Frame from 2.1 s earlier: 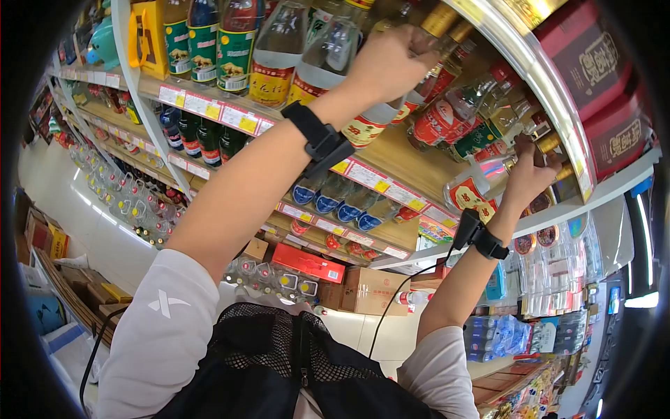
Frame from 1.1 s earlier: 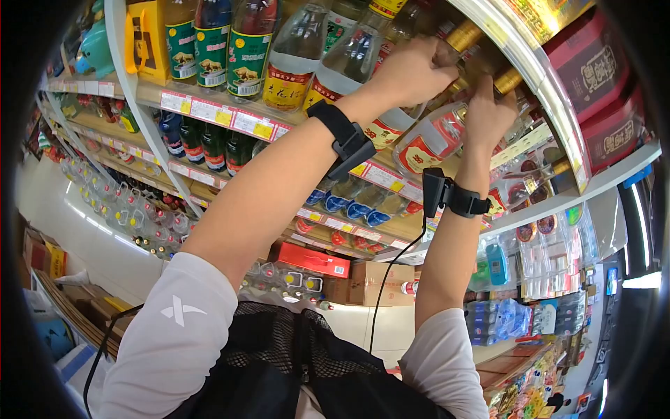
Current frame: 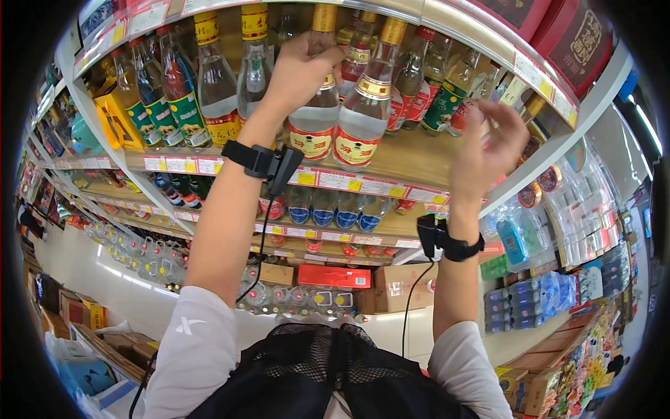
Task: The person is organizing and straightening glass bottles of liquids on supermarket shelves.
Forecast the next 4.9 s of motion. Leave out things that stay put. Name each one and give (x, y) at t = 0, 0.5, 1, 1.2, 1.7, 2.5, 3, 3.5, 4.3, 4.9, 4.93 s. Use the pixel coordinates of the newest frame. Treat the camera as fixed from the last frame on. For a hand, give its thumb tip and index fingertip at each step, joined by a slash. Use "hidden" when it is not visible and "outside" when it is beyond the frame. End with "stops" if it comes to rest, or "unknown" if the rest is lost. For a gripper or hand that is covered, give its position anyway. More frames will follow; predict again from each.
clear Fenjiu bottle with gold cap: (520, 120) (488, 153) (424, 130) (418, 129) (415, 128) stops
red-capped, red-label Jiujiang bottle: hidden hidden hidden hidden hidden hidden hidden (251, 199) (244, 199) (224, 200) (224, 200)
left hand: (344, 48)/(340, 51) (343, 51)/(340, 52) (343, 46)/(341, 52) (342, 48)/(339, 54) (346, 48)/(340, 53) (346, 48)/(337, 54) (350, 70)/(306, 25) (276, 274)/(268, 254) (236, 166)/(245, 164) (236, 183)/(233, 188) (237, 185)/(234, 190)
right hand: (469, 106)/(500, 101) (492, 120)/(500, 122) (423, 95)/(427, 100) (416, 92)/(420, 96) (413, 91)/(417, 96) (425, 151)/(456, 138) (395, 253)/(398, 250) (359, 268)/(360, 265) (316, 274)/(317, 270) (300, 271)/(302, 267) (301, 271)/(302, 267)

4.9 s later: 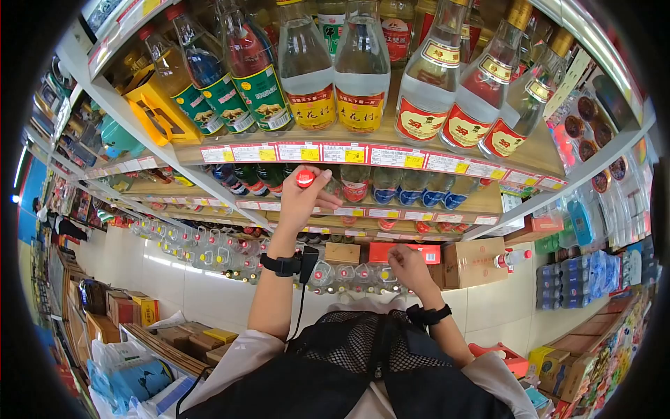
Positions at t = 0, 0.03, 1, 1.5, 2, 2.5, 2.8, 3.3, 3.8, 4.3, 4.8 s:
red-capped, red-label Jiujiang bottle: (311, 189) (311, 189) (506, 264) (577, 112) (555, 116) (556, 122) (560, 120) (561, 119) (558, 118) (562, 122) (568, 124)
red-capped, red-label Jiujiang bottle: (355, 184) (355, 184) (355, 184) (355, 184) (355, 184) (355, 184) (355, 184) (355, 184) (347, 182) (354, 217) (531, 233)
left hand: (326, 169)/(321, 174) (327, 171)/(322, 176) (458, 337)/(488, 290) (425, 300)/(429, 262) (400, 273)/(400, 251) (350, 196)/(340, 182) (354, 157)/(345, 145) (345, 149)/(340, 142) (343, 133)/(336, 135) (351, 152)/(353, 164) (562, 252)/(565, 242)
right hand: (391, 256)/(391, 252) (391, 257)/(392, 252) (499, 231)/(526, 214) (563, 128)/(592, 112) (545, 105)/(556, 94) (549, 115)/(552, 102) (547, 115)/(554, 103) (546, 115)/(554, 102) (545, 112)/(550, 103) (547, 115)/(551, 104) (551, 122)/(555, 102)

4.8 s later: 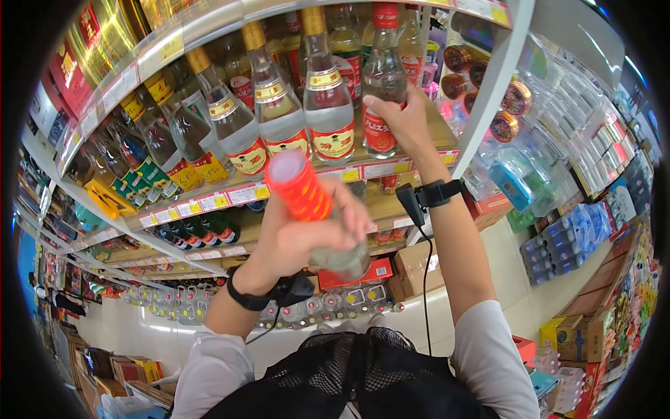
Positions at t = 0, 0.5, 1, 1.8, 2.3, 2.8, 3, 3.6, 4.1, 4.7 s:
red-capped, red-label Jiujiang bottle: (325, 225) (467, 127) (466, 85) (505, 138) (451, 115) (431, 85) (426, 78) (421, 83) stops
left hand: (346, 236)/(344, 223) (500, 124)/(502, 119) (489, 69)/(482, 69) (532, 153)/(530, 142) (424, 119)/(396, 64) (403, 64)/(366, 22) (402, 49)/(366, 26) (402, 50)/(372, 32) (404, 50)/(371, 30) (408, 50)/(373, 27)
right hand: (368, 99)/(381, 75) (510, 216)/(486, 190) (479, 237)/(461, 226) (458, 200)/(504, 161) (438, 160)/(462, 131) (421, 104)/(435, 86) (414, 97)/(428, 78) (409, 115)/(416, 79) (421, 116)/(418, 89) (428, 109)/(418, 85)

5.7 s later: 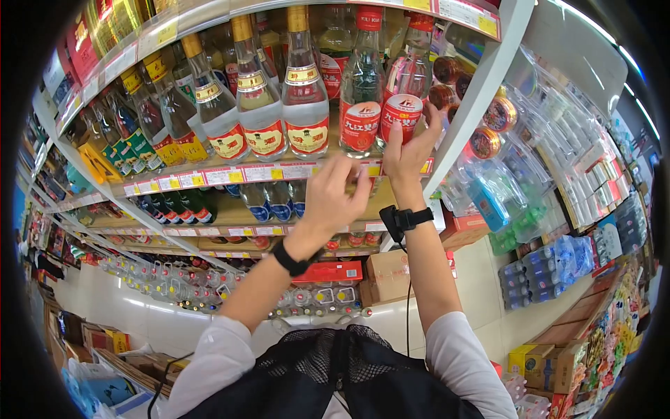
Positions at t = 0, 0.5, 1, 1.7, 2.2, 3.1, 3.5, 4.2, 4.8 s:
red-capped, red-label Jiujiang bottle: (406, 89) (409, 90) (413, 87) (397, 126) stops
clear bottle with blue label: hidden hidden hidden (303, 190) (315, 199) (379, 195) stops
clear bottle with blue label: (322, 207) (322, 207) (322, 207) (322, 207) (322, 207) (322, 207) (306, 204) (357, 201) (360, 200)
left hand: (364, 169)/(358, 165) (354, 171)/(353, 197) (358, 162)/(364, 177) (262, 287)/(260, 285) (248, 277)/(247, 276) (300, 190)/(291, 173) (307, 174)/(306, 171) (364, 171)/(362, 170) (367, 172)/(363, 169)
right hand: (396, 119)/(432, 102) (392, 119)/(427, 102) (385, 120)/(429, 101) (366, 186)/(379, 175) (328, 177)/(334, 170) (387, 167)/(392, 162) (383, 165)/(385, 158) stops

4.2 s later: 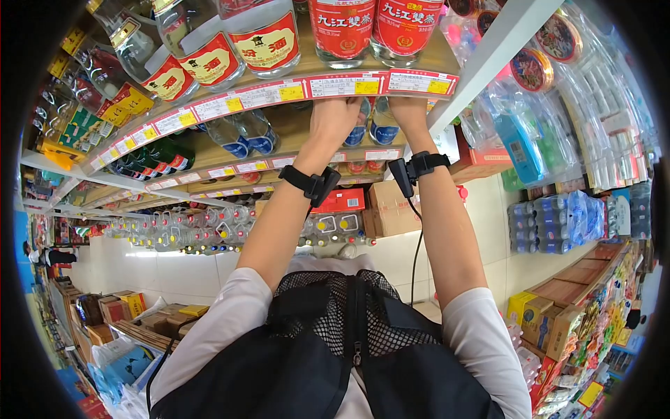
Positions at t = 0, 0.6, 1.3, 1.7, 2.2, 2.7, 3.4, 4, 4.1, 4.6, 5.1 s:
clear bottle with blue label: (258, 133) (258, 133) (258, 133) (259, 133) (295, 128) (329, 125) stops
clear bottle with blue label: (230, 138) (230, 138) (230, 138) (230, 138) (230, 138) (230, 138) (230, 137) (270, 130) (281, 129) (296, 127) (304, 126)
left hand: (360, 89)/(357, 88) (365, 91)/(359, 88) (295, 114)/(277, 101) (244, 107)/(230, 93) (283, 96)/(277, 86) (333, 90)/(322, 79) (231, 136)/(202, 133) (281, 122)/(263, 110) (294, 123)/(272, 109) (308, 120)/(280, 101) (275, 215)/(265, 198)
right hand: (383, 83)/(388, 72) (384, 81)/(387, 72) (386, 79)/(391, 72) (381, 77)/(385, 68) (382, 79)/(388, 70) (380, 78)/(387, 70) (384, 78)/(390, 68) (381, 78)/(390, 67) (381, 78)/(390, 69) (384, 79)/(391, 70) (396, 92)/(403, 86)

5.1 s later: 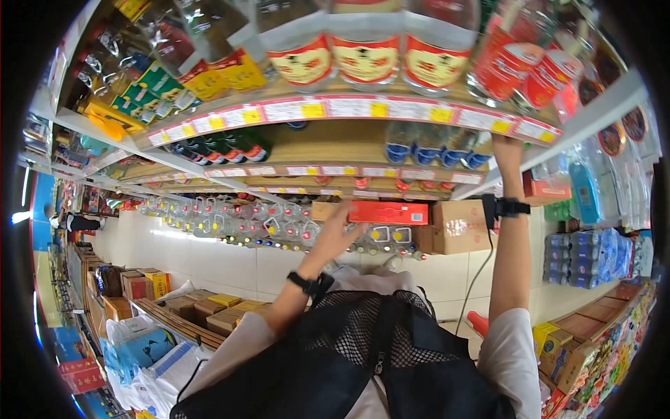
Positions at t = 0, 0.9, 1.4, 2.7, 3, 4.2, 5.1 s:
green glass bottle with red label: (250, 145) (249, 146) (281, 143) (361, 140) stops
green glass bottle with red label: (228, 148) (228, 148) (228, 146) (322, 139) (330, 140) stops
left hand: (364, 225)/(353, 205) (249, 243)/(248, 234) (205, 145)/(195, 132) (313, 118)/(312, 115) (322, 116)/(321, 112) (325, 114)/(313, 105) (326, 116)/(314, 112)
right hand: (490, 123)/(496, 117) (211, 122)/(218, 111) (247, 108)/(257, 102) (343, 96)/(349, 91) (344, 98)/(352, 92) (344, 94)/(351, 87) (346, 92)/(355, 83)

